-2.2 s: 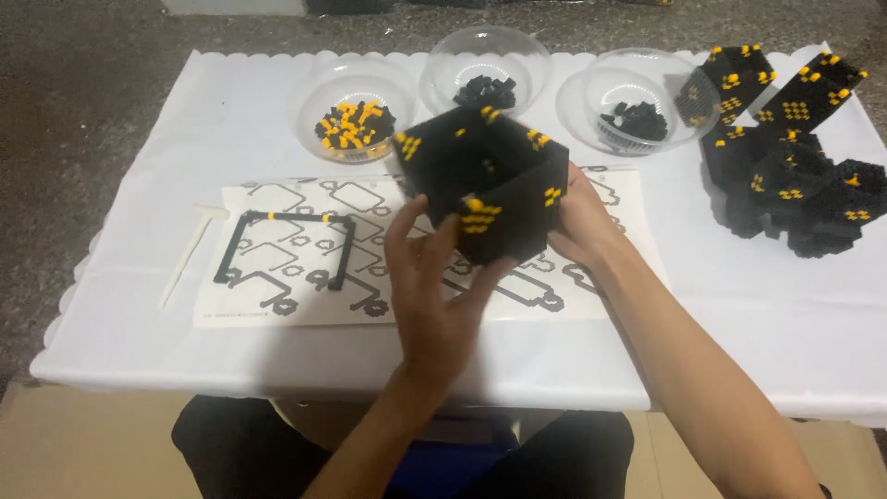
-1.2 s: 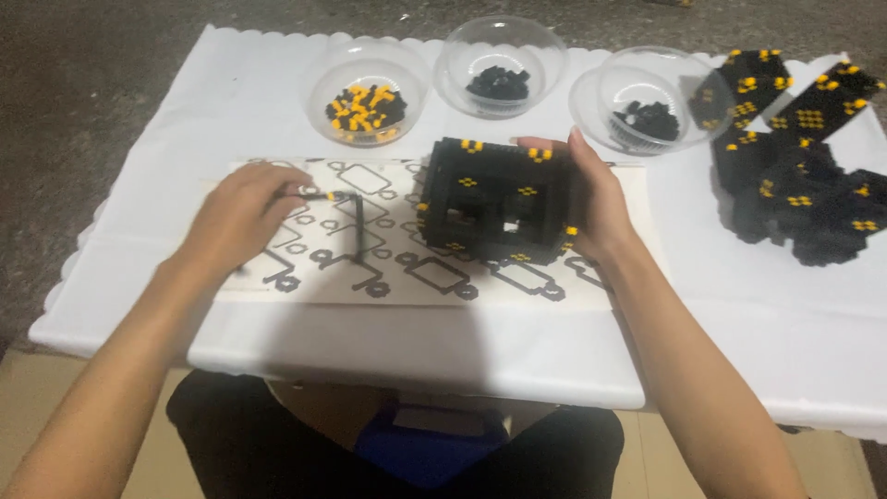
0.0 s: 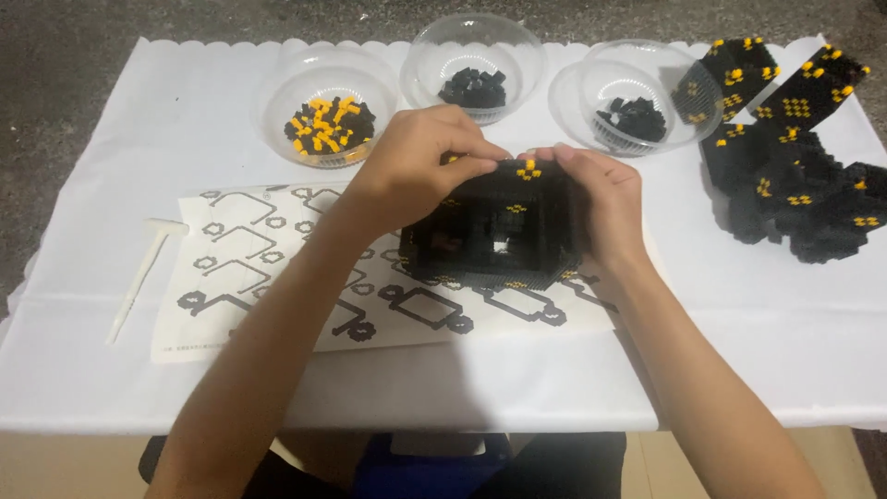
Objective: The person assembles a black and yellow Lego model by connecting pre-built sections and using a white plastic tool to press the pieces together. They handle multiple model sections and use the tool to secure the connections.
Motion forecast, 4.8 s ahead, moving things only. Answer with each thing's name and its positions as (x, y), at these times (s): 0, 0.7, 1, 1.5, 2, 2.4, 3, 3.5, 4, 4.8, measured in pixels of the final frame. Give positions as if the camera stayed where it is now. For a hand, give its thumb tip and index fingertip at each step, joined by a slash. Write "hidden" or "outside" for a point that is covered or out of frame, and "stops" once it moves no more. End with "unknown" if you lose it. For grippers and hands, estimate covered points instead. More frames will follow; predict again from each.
white plastic mallet: (144, 272) (144, 272) (144, 272) (141, 265) (321, 153) (494, 158) (514, 174) (532, 153) (541, 181) (543, 225)
left hand: (494, 164)/(503, 154) (494, 165)/(505, 155) (346, 112)/(361, 122) (107, 323)/(92, 296) (247, 245)/(283, 234) (420, 185)/(418, 234) (472, 218)/(445, 241) (487, 208)/(474, 226) (486, 224)/(475, 232) (477, 268)/(481, 271)
right hand: (555, 149)/(534, 153) (556, 154)/(532, 159) (557, 161)/(535, 163) (560, 153)/(522, 165) (545, 168)/(523, 165) (537, 165)/(513, 162) (550, 149)/(522, 152) (563, 145)/(518, 149) (566, 150)/(528, 154) (553, 139)/(518, 156)

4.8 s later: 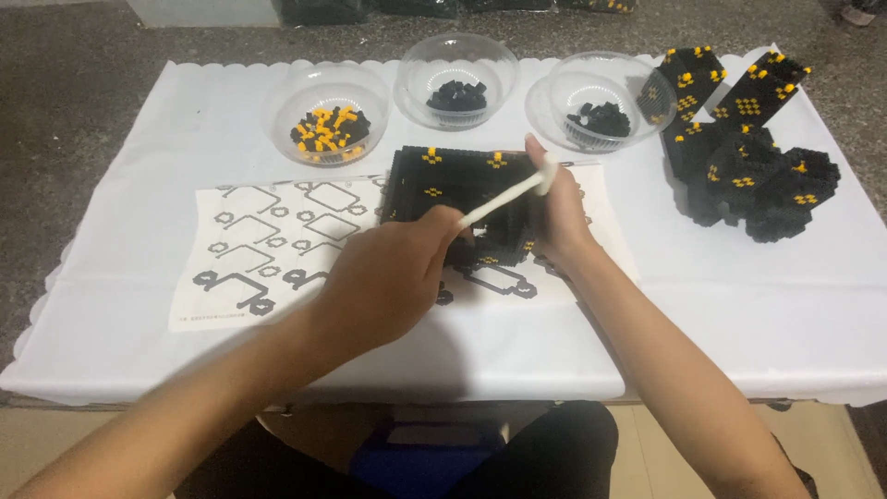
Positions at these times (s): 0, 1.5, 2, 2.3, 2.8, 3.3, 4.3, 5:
white plastic mallet: (504, 198) (463, 171) (430, 146) (420, 116) (404, 148) (386, 133) (354, 152) (331, 150)
left hand: (445, 230)/(452, 238) (380, 212)/(394, 220) (375, 156)/(373, 198) (360, 141)/(365, 180) (342, 166)/(347, 197) (333, 170)/(333, 199) (313, 172)/(308, 207) (293, 181)/(292, 208)
right hand: (517, 131)/(493, 151) (508, 115)/(479, 142) (495, 120)/(483, 150) (492, 114)/(487, 145) (494, 117)/(489, 144) (496, 110)/(494, 139) (488, 108)/(493, 140) (484, 112)/(488, 143)

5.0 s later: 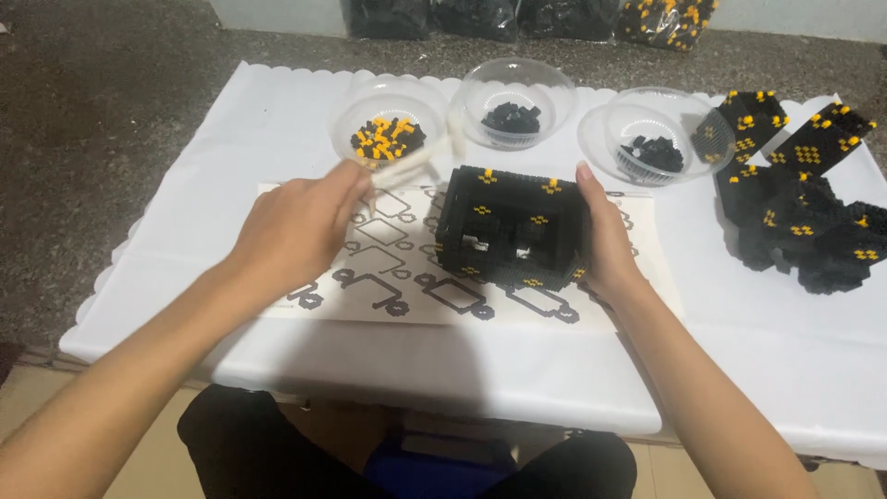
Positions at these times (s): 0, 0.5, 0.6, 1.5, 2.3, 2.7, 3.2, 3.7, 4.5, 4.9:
large black and yellow brick model: (513, 227) (512, 227) (510, 227) (515, 227) (514, 227) (514, 227) (496, 231) (494, 223) (524, 204) (528, 208)
white plastic mallet: (413, 161) (412, 179) (402, 178) (399, 215) (385, 225) (391, 230) (366, 184) (431, 101) (447, 84) (489, 96)
left hand: (366, 185)/(358, 210) (361, 191)/(356, 215) (349, 198)/(341, 227) (325, 245)/(343, 245) (320, 255)/(337, 258) (326, 255)/(337, 262) (327, 220)/(352, 258) (415, 150)/(442, 161) (428, 137)/(456, 148) (440, 137)/(461, 157)
right hand: (563, 140)/(550, 167) (563, 141)/(551, 165) (564, 142)/(550, 166) (563, 149)/(544, 168) (558, 151)/(545, 173) (563, 148)/(546, 173) (587, 177)/(565, 241) (595, 182)/(568, 235) (614, 138)/(554, 181) (552, 235)/(554, 162)

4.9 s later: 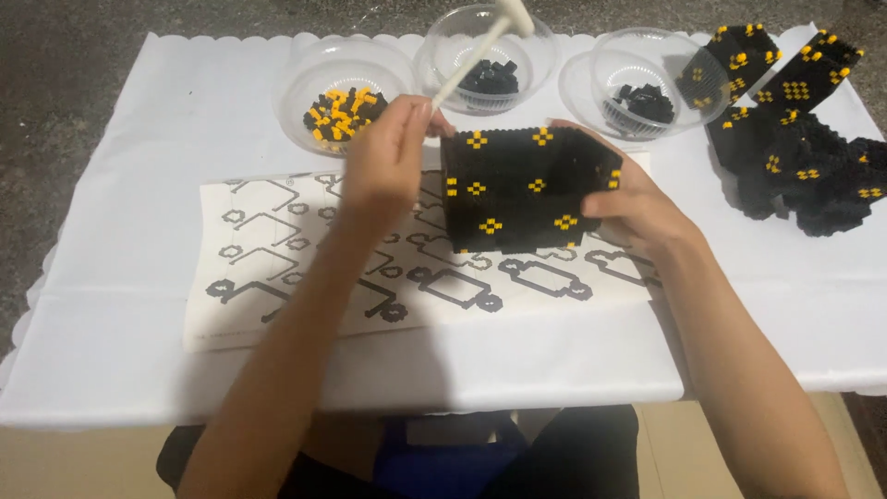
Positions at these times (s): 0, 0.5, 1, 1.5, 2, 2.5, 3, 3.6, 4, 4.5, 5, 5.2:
large black and yellow brick model: (529, 189) (532, 168) (542, 178) (533, 175) (521, 175) (524, 177) (524, 177) (574, 180) (557, 183) (563, 184) (535, 172) (526, 178)
white plastic mallet: (474, 58) (508, 63) (556, 93) (539, 111) (522, 128) (548, 116) (549, 128) (439, 28) (421, 46) (432, 53) (471, 68) (485, 116)
left hand: (420, 115)/(445, 136) (452, 82)/(436, 110) (515, 115)/(490, 133) (480, 153)/(483, 145) (487, 156)/(464, 165) (506, 149)/(485, 161) (506, 154)/(487, 163) (427, 93)/(463, 107) (400, 115)/(433, 135) (407, 124)/(447, 140) (410, 124)/(416, 140) (447, 159)/(415, 188)
right hand: (560, 217)/(549, 130) (565, 181)/(570, 120) (550, 203)/(579, 119) (540, 224)/(574, 123) (528, 239)/(573, 118) (531, 238)/(573, 119) (531, 238)/(574, 123) (652, 177)/(601, 143) (663, 166)/(595, 132) (673, 171)/(597, 139) (567, 199)/(599, 121) (555, 215)/(586, 132)

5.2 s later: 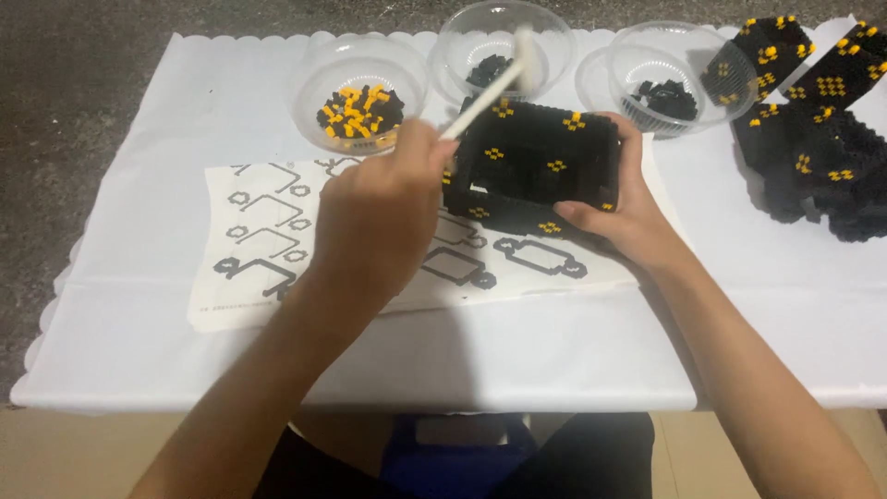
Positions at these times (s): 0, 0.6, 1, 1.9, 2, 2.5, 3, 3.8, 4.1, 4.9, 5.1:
large black and yellow brick model: (532, 166) (537, 172) (541, 170) (546, 171) (544, 171) (564, 165) (584, 153) (576, 155) (565, 157) (550, 163) (549, 163)
white plastic mallet: (486, 97) (505, 121) (537, 87) (596, 116) (582, 129) (605, 63) (454, 54) (475, 71) (481, 87) (471, 79) (470, 80)
left hand: (448, 141)/(414, 170) (474, 148)/(450, 170) (500, 132)/(473, 128) (554, 150)/(534, 131) (545, 162)/(526, 146) (513, 118)/(499, 127) (416, 124)/(440, 138) (444, 135)/(460, 146) (445, 142)/(459, 152) (436, 96)/(430, 134) (432, 95)/(425, 130)
right hand: (561, 205)/(597, 119) (551, 224)/(595, 121) (554, 225)/(596, 118) (553, 223)/(592, 119) (549, 227)/(591, 120) (597, 180)/(617, 106) (680, 124)/(619, 110) (676, 134)/(616, 105) (645, 145)/(633, 109) (562, 185)/(633, 119) (564, 184)/(632, 118)

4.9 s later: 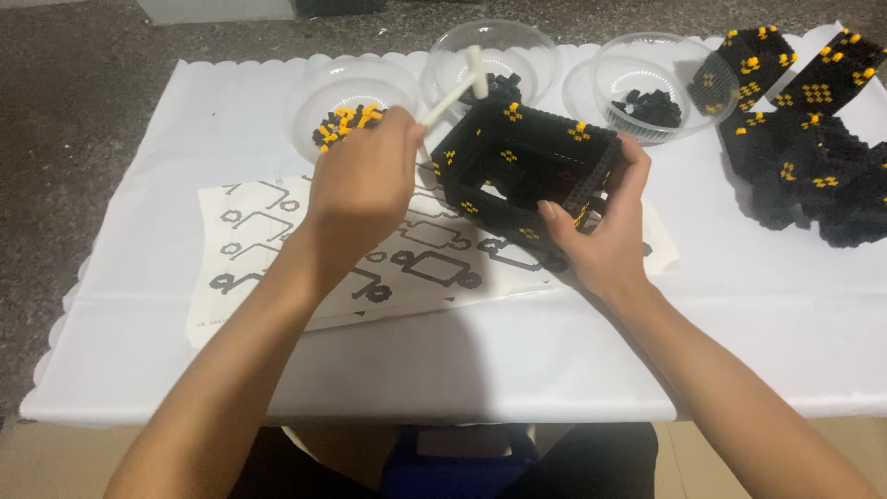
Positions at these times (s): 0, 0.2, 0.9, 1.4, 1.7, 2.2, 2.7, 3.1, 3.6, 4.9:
large black and yellow brick model: (527, 180) (526, 181) (544, 179) (543, 179) (593, 148) (630, 104) (639, 193) (616, 206) (569, 171) (458, 219)
white plastic mallet: (446, 101) (445, 102) (552, 108) (552, 85) (461, 21) (370, 77) (418, 64) (469, 84) (418, 88) (488, 113)
left hand: (412, 118)/(410, 154) (407, 118)/(405, 151) (480, 118)/(497, 125) (490, 94)/(493, 91) (401, 49)/(398, 82) (323, 125)/(360, 138) (423, 138)/(475, 143) (556, 209)/(531, 153) (535, 193)/(476, 107) (414, 158)/(452, 157)
right hand: (539, 202)/(607, 136) (539, 201)/(606, 135) (601, 149)/(571, 145) (612, 148)/(557, 141) (676, 183)/(685, 97) (733, 116)/(657, 100) (700, 103)/(619, 94) (680, 121)/(598, 106) (698, 121)/(622, 102) (480, 277)/(585, 146)

